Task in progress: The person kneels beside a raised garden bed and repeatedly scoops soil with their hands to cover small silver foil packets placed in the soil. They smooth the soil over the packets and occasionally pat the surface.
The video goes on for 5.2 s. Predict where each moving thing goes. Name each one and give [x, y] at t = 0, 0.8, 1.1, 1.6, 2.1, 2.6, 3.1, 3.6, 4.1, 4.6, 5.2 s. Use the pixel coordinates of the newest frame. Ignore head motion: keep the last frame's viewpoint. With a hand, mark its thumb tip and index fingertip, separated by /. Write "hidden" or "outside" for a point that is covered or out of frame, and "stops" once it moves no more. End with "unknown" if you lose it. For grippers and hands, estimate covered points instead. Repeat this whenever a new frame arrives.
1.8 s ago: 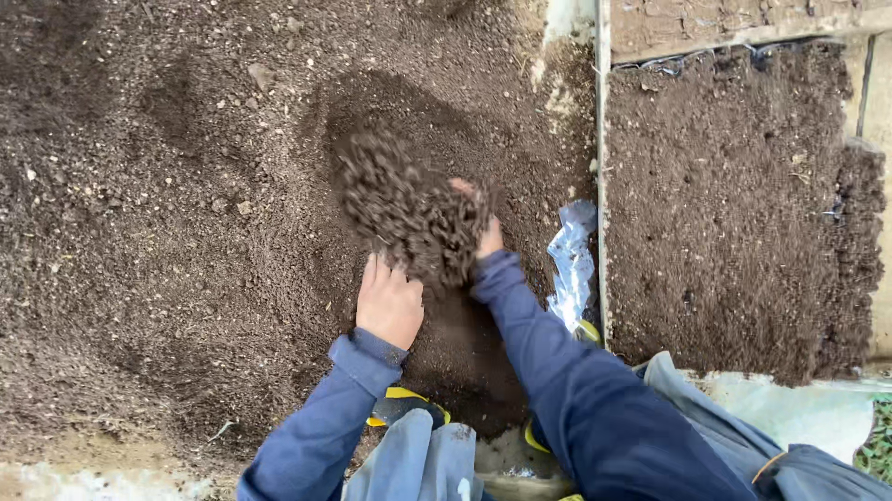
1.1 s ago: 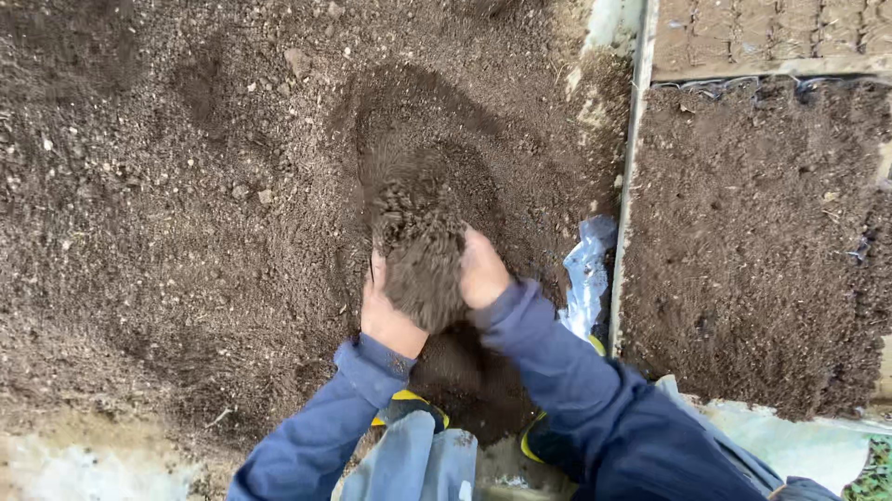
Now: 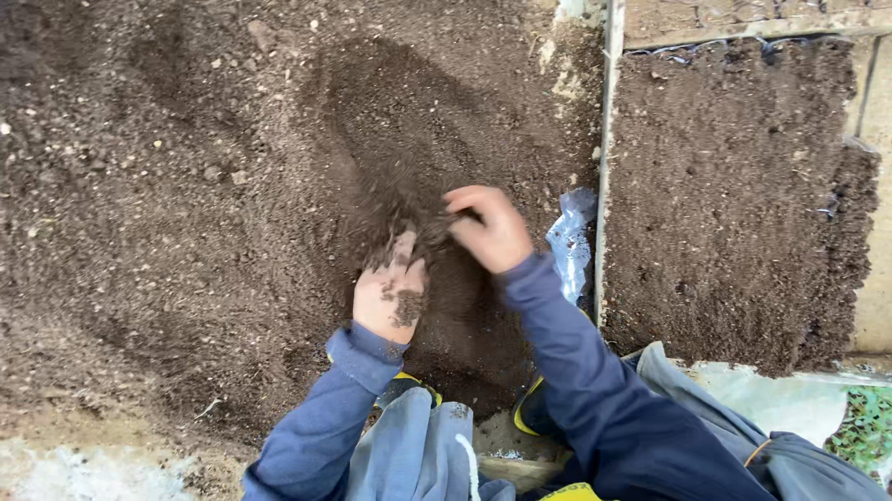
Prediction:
small clear plastic seedling bag: hidden [417, 233] [418, 243] [439, 241] outside hidden hidden hidden hidden hidden hidden
small clear plastic seedling bag: hidden hidden hidden hidden hidden hidden [533, 211] [455, 257] [431, 259] [411, 252] [401, 251]
small clear plastic seedling bag: hidden hidden hidden hidden hidden hidden hidden [480, 275] [541, 186] stops
left hand: [419, 270]/[414, 254] [419, 262]/[410, 236] [406, 263]/[401, 227] [414, 217]/[429, 214] [439, 232]/[458, 221] [453, 253]/[484, 247] [525, 297]/[511, 248] [430, 256]/[428, 266] [430, 256]/[428, 257] [412, 271]/[412, 260] [419, 262]/[406, 263]
right hand: [458, 231]/[460, 204] [462, 185]/[455, 179] [422, 225]/[415, 208] [448, 257]/[450, 234] [887, 142]/[872, 119] [827, 164]/[833, 139] [542, 221]/[549, 219] [474, 268]/[480, 235] [427, 260]/[425, 254] [490, 240]/[485, 221] [493, 136]/[475, 126]

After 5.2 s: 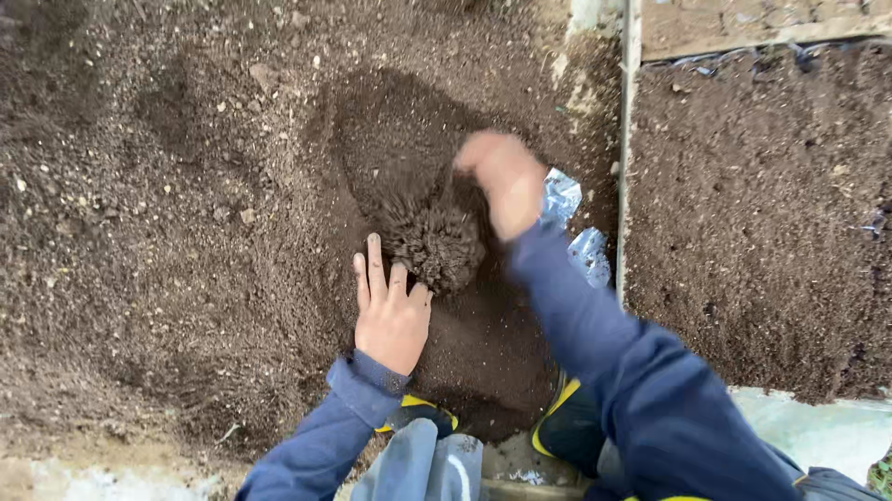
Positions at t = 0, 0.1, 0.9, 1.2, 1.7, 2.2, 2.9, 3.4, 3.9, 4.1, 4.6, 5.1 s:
small clear plastic seedling bag: [411, 286] [409, 286] [398, 280] [394, 279] [407, 280] [419, 281] [412, 264] [475, 268] outside outside hidden hidden
small clear plastic seedling bag: [560, 196] [560, 196] [560, 196] [560, 196] [560, 196] [560, 196] [560, 196] [560, 196] [560, 196] [560, 196] [553, 208] [505, 311]
left hand: [429, 296]/[417, 297] [425, 304]/[425, 296] [370, 330]/[405, 299] [409, 317]/[407, 299] [419, 302]/[413, 271] [434, 300]/[426, 276] [407, 279]/[393, 253] [431, 260]/[440, 237] [428, 285]/[452, 274] [424, 274]/[454, 268] [479, 319]/[498, 307] [489, 325]/[484, 334]
right hand: [504, 161]/[486, 149] [571, 56]/[543, 41] [396, 191]/[379, 178] [434, 226]/[420, 188] [431, 261]/[435, 234] [440, 275]/[435, 245] [432, 260]/[428, 236] [483, 296]/[492, 248] outside outside [565, 191]/[572, 184] [522, 307]/[509, 305]

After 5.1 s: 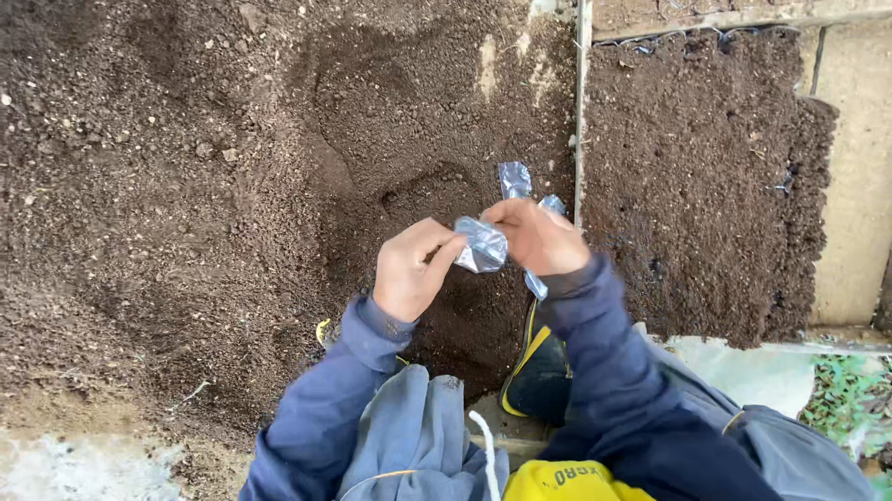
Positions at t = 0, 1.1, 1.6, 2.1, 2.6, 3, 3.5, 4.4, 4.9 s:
small clear plastic seedling bag: [479, 245] hidden hidden [396, 232] [388, 201] [411, 221] [412, 216] [414, 204] [843, 87]
left hand: [466, 244]/[461, 253] [409, 239]/[402, 238] [403, 237]/[399, 238] [396, 248]/[395, 237] [412, 265]/[394, 216] [420, 256]/[413, 239] [412, 246]/[406, 239] [407, 195]/[400, 179] [396, 181]/[425, 181]
right hand: [495, 236]/[483, 238] [461, 177]/[450, 168] [449, 150]/[439, 140] [376, 96]/[359, 89] [412, 222]/[397, 203] [457, 207]/[453, 199] [454, 188]/[448, 173] [434, 225]/[436, 186] [857, 87]/[846, 76]

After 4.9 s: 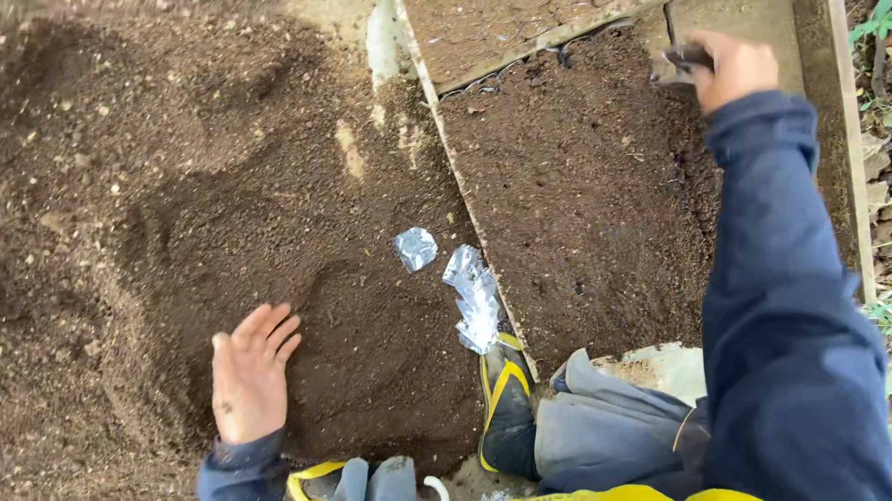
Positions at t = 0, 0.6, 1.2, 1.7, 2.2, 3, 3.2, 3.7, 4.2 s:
small clear plastic seedling bag: [415, 249] [415, 249] [388, 328] [362, 332] [318, 353] [305, 344] [302, 341] [295, 336] hidden
left hand: [215, 345]/[271, 313] [243, 357]/[295, 331] [337, 361]/[332, 354] [296, 366]/[294, 359] [289, 397]/[284, 391] [282, 361]/[276, 375] [276, 363]/[269, 378] [263, 379]/[269, 354] [250, 376]/[243, 350]
right hand: [683, 67]/[669, 58] [580, 144]/[571, 103] [353, 356]/[347, 334] [351, 327]/[347, 307] [416, 329]/[411, 323] [332, 266]/[320, 253] [307, 241]/[297, 224] [202, 228]/[188, 225] [300, 352]/[287, 338]

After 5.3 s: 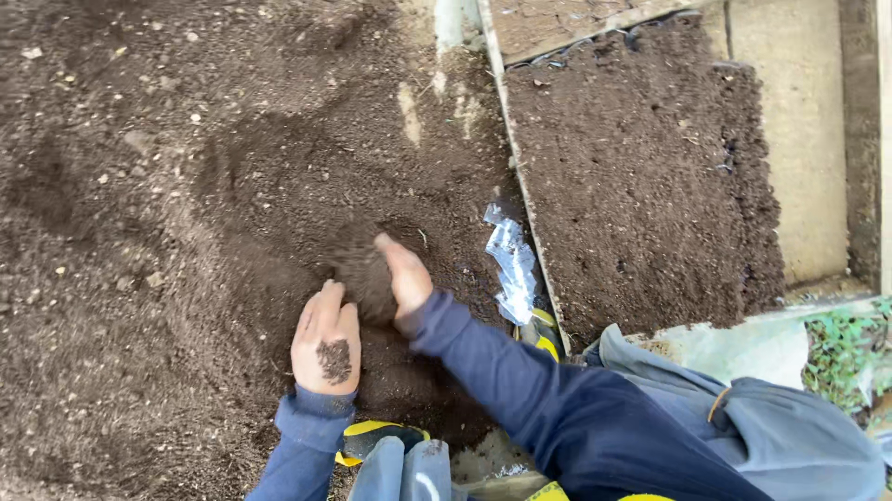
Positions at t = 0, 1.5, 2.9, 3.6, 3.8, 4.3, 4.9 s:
small clear plastic seedling bag: hidden hidden [406, 363] [393, 347] [382, 312] [397, 337] hidden
left hand: [353, 312]/[345, 299] [373, 275]/[392, 265] [412, 360]/[393, 335] [377, 343]/[378, 338] [372, 315]/[371, 321] [388, 354]/[390, 357] [349, 308]/[346, 296]
right hand: [382, 251]/[369, 250] [737, 62]/[714, 46] [411, 345]/[397, 291] [453, 269]/[450, 258] [418, 262]/[415, 243] [389, 305]/[385, 297] [382, 203]/[363, 194]

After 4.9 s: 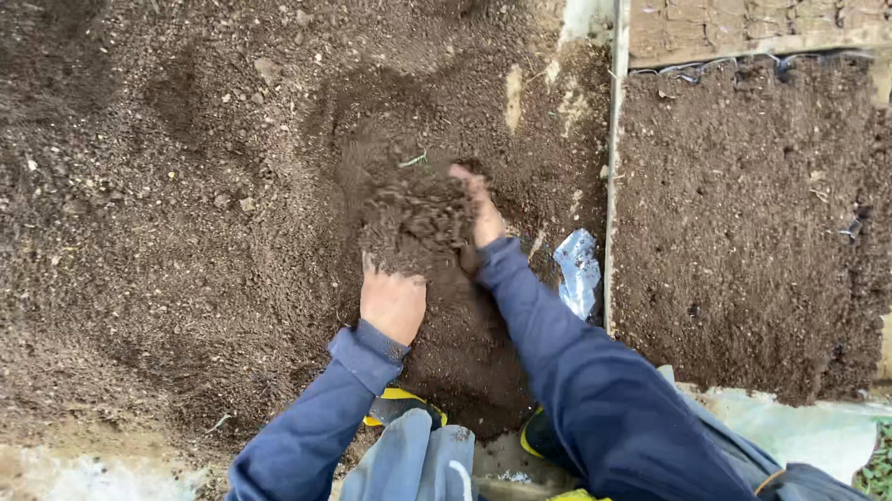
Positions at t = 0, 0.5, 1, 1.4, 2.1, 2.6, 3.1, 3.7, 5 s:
small clear plastic seedling bag: hidden hidden hidden [393, 251] [415, 254] [418, 248] [405, 248] [514, 244] hidden
left hand: [415, 282]/[415, 269] [418, 282]/[414, 286] [355, 285]/[363, 260] [411, 288]/[399, 260] [411, 298]/[412, 276] [418, 288]/[415, 272] [403, 288]/[388, 246] [450, 235]/[454, 213] [513, 337]/[514, 308]
right hand: [473, 186]/[453, 173] [457, 132]/[421, 130] [410, 205]/[374, 186] [430, 215]/[420, 214] [463, 247]/[456, 248] [471, 228]/[462, 218] [414, 253]/[409, 231] [527, 252]/[518, 219] [541, 271]/[551, 264]

